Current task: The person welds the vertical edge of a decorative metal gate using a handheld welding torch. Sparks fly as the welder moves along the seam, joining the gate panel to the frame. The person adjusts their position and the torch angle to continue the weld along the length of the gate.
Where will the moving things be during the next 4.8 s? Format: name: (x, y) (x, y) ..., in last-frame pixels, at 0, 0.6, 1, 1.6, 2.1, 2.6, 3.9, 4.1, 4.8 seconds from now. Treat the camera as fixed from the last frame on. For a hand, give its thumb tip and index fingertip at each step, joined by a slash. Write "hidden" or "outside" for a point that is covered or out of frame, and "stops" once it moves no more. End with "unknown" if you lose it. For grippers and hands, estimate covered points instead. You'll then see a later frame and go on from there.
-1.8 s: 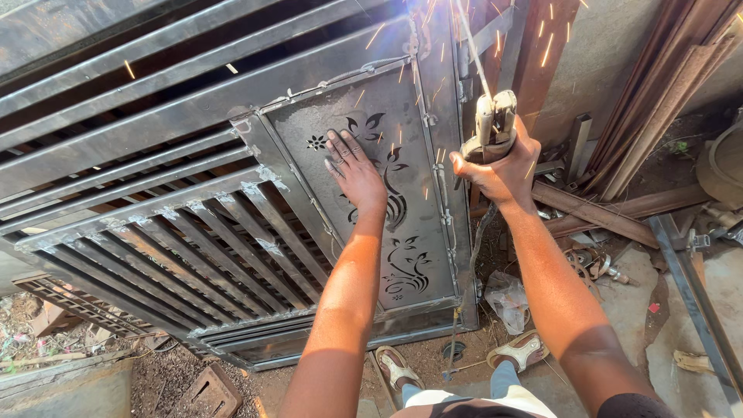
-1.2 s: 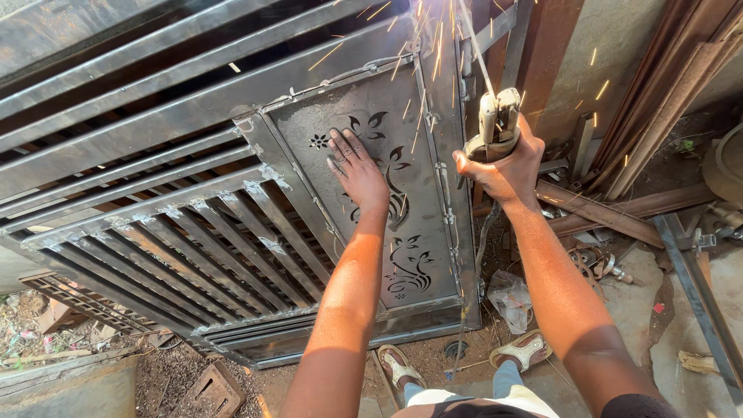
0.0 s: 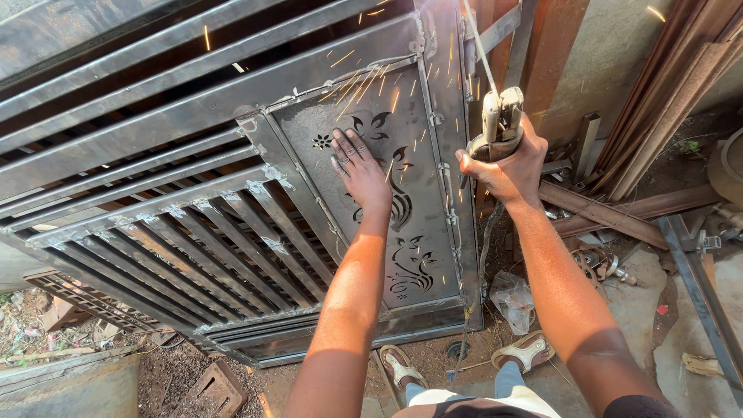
welding electrode holder with rod: (499, 128) (500, 129) (500, 128) (533, 223) (506, 201) (498, 190) stops
left hand: (377, 165)/(348, 136) (365, 162)/(346, 130) (363, 159)/(346, 130) (397, 183)/(370, 161) (473, 234)/(467, 216) (464, 228)/(463, 209) stops
right hand: (461, 152)/(487, 125) (461, 152)/(486, 123) (462, 152)/(488, 121) (487, 236)/(514, 221) (475, 219)/(495, 198) (465, 207)/(490, 186) stops

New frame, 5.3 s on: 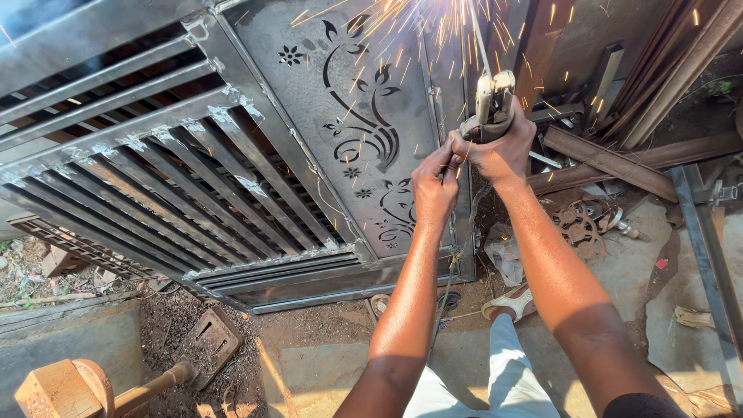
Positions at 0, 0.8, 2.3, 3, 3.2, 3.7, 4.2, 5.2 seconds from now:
welding electrode holder with rod: (492, 110) (491, 109) (493, 110) (499, 189) (495, 183) (485, 171) (485, 168) (487, 165)
left hand: (454, 159)/(450, 136) (455, 158)/(451, 134) (457, 155)/(453, 135) (460, 217)/(465, 199) (456, 208)/(459, 189) (452, 192)/(453, 178) stops
right hand: (453, 132)/(482, 106) (451, 131)/(485, 110) (456, 131)/(486, 108) (462, 203)/(492, 181) (458, 193)/(490, 177) (450, 181)/(479, 168) stops

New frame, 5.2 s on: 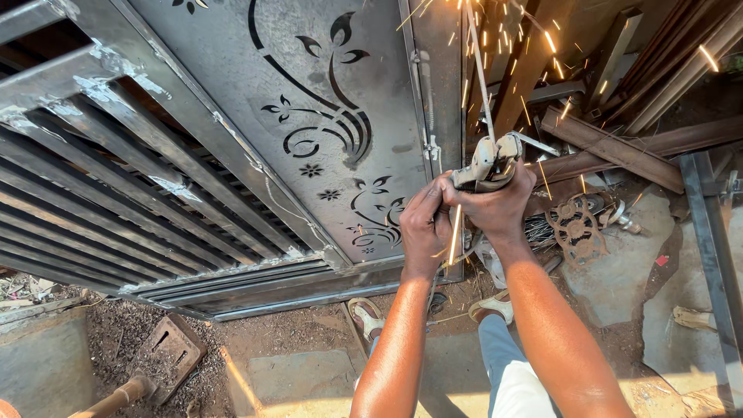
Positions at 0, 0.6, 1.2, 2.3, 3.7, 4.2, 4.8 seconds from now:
welding electrode holder with rod: (492, 165) (491, 164) (489, 163) (490, 163) (490, 159) (508, 228) (525, 282)
left hand: (440, 199)/(446, 178) (441, 198)/(445, 178) (436, 198)/(442, 176) (438, 201)/(443, 177) (442, 195)/(446, 175) (456, 253)/(457, 230) (489, 299)/(486, 281)
right hand: (440, 184)/(477, 162) (442, 184)/(481, 157) (438, 184)/(480, 158) (442, 183)/(477, 160) (444, 177)/(474, 158) (458, 237)/(493, 223) (502, 309)/(522, 264)

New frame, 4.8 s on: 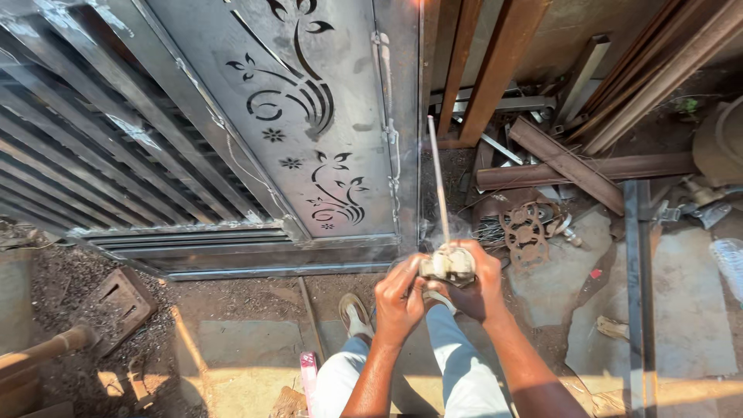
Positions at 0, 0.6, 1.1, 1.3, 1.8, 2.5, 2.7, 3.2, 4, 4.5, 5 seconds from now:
welding electrode holder with rod: (450, 266) (424, 249) (446, 186) (441, 179) (438, 177) stops
left hand: (419, 278)/(419, 261) (384, 283)/(387, 258) (411, 221)/(415, 198) (411, 212)/(415, 189) stops
right hand: (426, 286)/(449, 248) (384, 277)/(412, 253) (410, 207)/(434, 188) (408, 197)/(433, 178) stops

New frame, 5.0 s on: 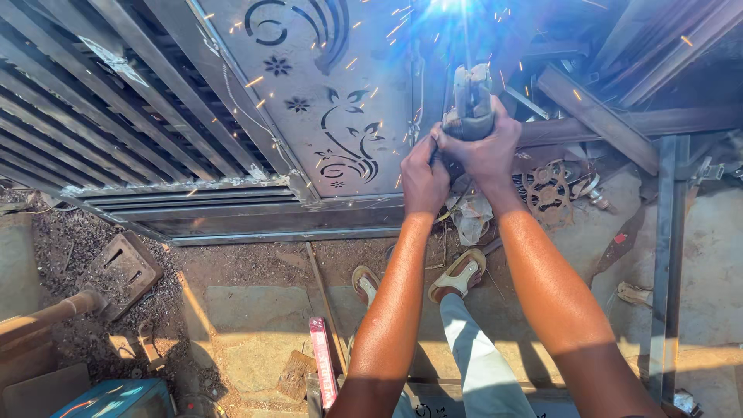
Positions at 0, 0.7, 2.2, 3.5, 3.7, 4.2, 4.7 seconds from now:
welding electrode holder with rod: (470, 104) (470, 103) (478, 141) (463, 149) (462, 148) (496, 139) (472, 168)
left hand: (432, 156)/(438, 126) (434, 150)/(438, 125) (435, 176)/(440, 144) (441, 182)/(441, 160) (440, 183)/(441, 161) (465, 185)/(458, 168) (458, 191)/(455, 176)
right hand: (435, 128)/(461, 108) (434, 128)/(461, 106) (444, 160)/(488, 133) (450, 170)/(460, 148) (450, 171)/(459, 149) (481, 161)/(483, 152) (465, 187)/(481, 170)

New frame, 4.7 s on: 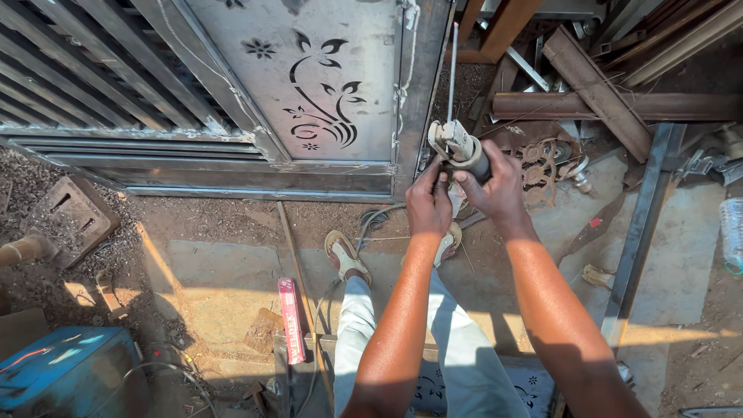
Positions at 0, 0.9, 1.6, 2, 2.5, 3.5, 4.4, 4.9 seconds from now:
welding electrode holder with rod: (460, 150) (459, 126) (459, 123) (460, 122) (458, 119) stops
left hand: (441, 174)/(440, 155) (435, 158)/(437, 134) (438, 155)/(437, 135) (440, 154)/(438, 133) (437, 156)/(437, 133) (440, 154)/(441, 129) stops
right hand: (449, 174)/(470, 153) (448, 151)/(467, 132) (447, 149)/(468, 131) (448, 148)/(470, 131) (449, 145)/(470, 131) (449, 143)/(472, 127) stops

